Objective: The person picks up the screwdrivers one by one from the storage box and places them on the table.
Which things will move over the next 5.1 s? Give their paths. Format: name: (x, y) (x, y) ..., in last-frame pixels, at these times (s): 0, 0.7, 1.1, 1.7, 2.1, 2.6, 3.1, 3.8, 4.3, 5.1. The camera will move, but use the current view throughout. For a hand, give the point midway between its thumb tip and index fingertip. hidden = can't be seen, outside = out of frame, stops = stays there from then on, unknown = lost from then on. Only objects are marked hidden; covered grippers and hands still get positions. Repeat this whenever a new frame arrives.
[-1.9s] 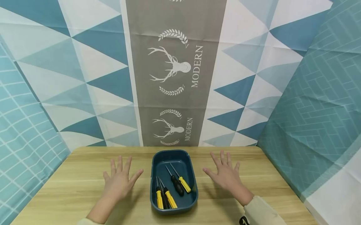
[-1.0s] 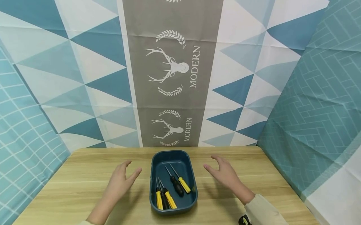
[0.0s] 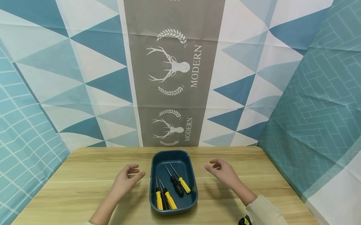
left hand: (137, 170) (140, 174) (142, 175) (145, 177) (146, 178) (147, 179) stops
right hand: (205, 166) (202, 168) (200, 169) (196, 169) (194, 170) (189, 170) (184, 171) (177, 176) (173, 179) (169, 188)

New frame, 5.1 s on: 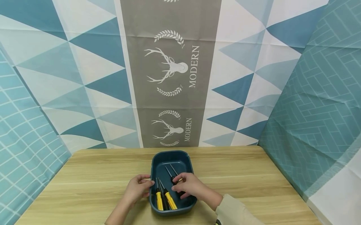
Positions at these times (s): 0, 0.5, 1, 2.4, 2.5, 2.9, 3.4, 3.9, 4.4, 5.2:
right hand: (169, 188) (167, 191) (166, 193) (165, 197) (165, 197) (163, 198) (164, 199) (163, 200) (164, 200) (165, 195)

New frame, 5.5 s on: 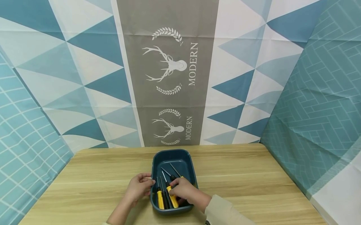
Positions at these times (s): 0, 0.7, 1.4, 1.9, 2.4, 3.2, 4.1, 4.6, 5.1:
yellow-handled screwdriver with black collar: (170, 191) (171, 189) (174, 184) (176, 182) (179, 180) (181, 179) (186, 177) (189, 175) (193, 174)
right hand: (166, 194) (166, 191) (169, 186) (172, 183) (174, 181) (177, 180) (181, 176) (185, 175) (189, 174)

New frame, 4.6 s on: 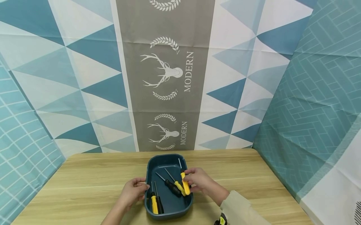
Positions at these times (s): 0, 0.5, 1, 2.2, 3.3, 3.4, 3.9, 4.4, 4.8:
yellow-handled screwdriver with black collar: (184, 178) (188, 177) (192, 176) (197, 180) (202, 183) (202, 183) (203, 185) stops
right hand: (180, 179) (184, 177) (188, 177) (194, 180) (199, 184) (200, 184) (201, 186) (202, 187) (203, 188)

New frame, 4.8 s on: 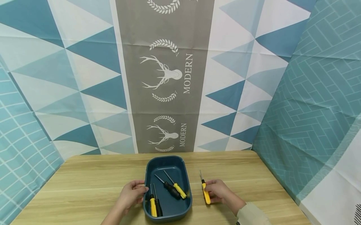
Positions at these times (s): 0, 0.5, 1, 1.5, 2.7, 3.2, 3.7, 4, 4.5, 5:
right hand: (203, 190) (203, 190) (203, 190) (204, 191) (204, 192) (204, 192) (206, 188) (207, 187) (205, 180) (203, 177)

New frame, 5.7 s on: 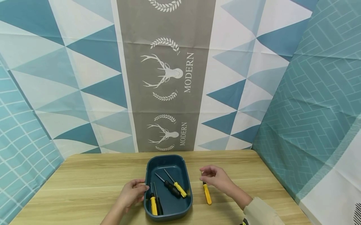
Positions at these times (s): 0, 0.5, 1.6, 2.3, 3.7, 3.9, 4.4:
right hand: (198, 176) (193, 177) (178, 179) (170, 183) (157, 194) (156, 196) (155, 199)

